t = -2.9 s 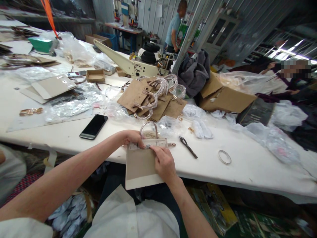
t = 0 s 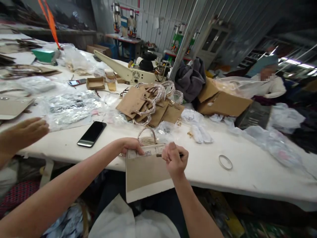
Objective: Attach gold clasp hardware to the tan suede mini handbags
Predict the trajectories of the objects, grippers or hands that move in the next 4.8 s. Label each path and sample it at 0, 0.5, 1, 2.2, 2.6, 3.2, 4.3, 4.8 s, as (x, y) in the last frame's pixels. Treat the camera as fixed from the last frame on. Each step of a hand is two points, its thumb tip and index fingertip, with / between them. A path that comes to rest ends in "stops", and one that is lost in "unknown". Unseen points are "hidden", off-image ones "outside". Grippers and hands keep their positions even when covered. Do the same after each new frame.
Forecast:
dark metal hand tool: (169, 155) (157, 150) (155, 151) (151, 144) (156, 151) (153, 151) (152, 153) (155, 155)
right hand: (173, 143)/(172, 160) (159, 141)/(160, 154) (158, 142)/(160, 155) (152, 120)/(156, 133) (163, 132)/(166, 148) (160, 133)/(162, 149) (158, 140)/(160, 155) (161, 140)/(162, 156)

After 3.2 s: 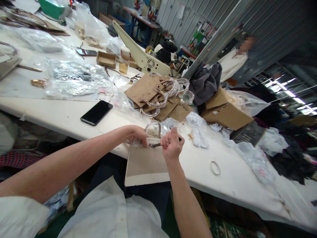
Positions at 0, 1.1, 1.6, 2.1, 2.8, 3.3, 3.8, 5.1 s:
dark metal hand tool: (165, 143) (163, 145) (167, 147) (155, 136) (160, 145) (159, 139) hidden (192, 148)
right hand: (176, 128)/(171, 143) (172, 133)/(168, 148) (176, 134)/(171, 150) (159, 111)/(162, 126) (163, 131)/(160, 146) (166, 118)/(166, 135) unknown

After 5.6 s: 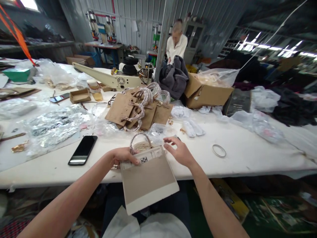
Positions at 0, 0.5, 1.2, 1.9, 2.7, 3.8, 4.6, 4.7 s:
tan handbag panel with handle: (148, 178) (148, 192) (145, 176) (142, 176) (143, 175) (140, 178) (136, 178) (137, 179)
left hand: (140, 165)/(143, 162) (138, 182)/(146, 174) (133, 161)/(130, 155) (132, 157)/(130, 152) (134, 158)/(130, 150) (132, 165)/(135, 154) (129, 165)/(132, 154) (129, 165)/(132, 153)
right hand: (166, 143)/(165, 139) (165, 171)/(159, 161) (157, 155)/(154, 147) (156, 155)/(155, 147) (158, 155)/(158, 147) (117, 138)/(116, 132) (115, 134)/(116, 134) (115, 135)/(115, 134)

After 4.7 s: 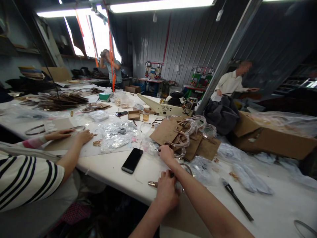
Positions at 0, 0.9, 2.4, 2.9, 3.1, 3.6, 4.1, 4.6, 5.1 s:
small metal clasp piece: hidden (162, 148) (193, 190) hidden hidden hidden (174, 181) stops
left hand: (177, 192)/(179, 180) (179, 193)/(180, 181) (167, 182)/(168, 175) (171, 179)/(172, 179) (173, 176)/(172, 178) (171, 177)/(172, 179) (170, 178)/(172, 180) stops
right hand: (160, 153)/(159, 152) (162, 151)/(161, 150) (196, 189)/(192, 188) (174, 189)/(175, 185) (173, 187)/(174, 182) (175, 186)/(172, 183) (177, 183)/(172, 182) stops

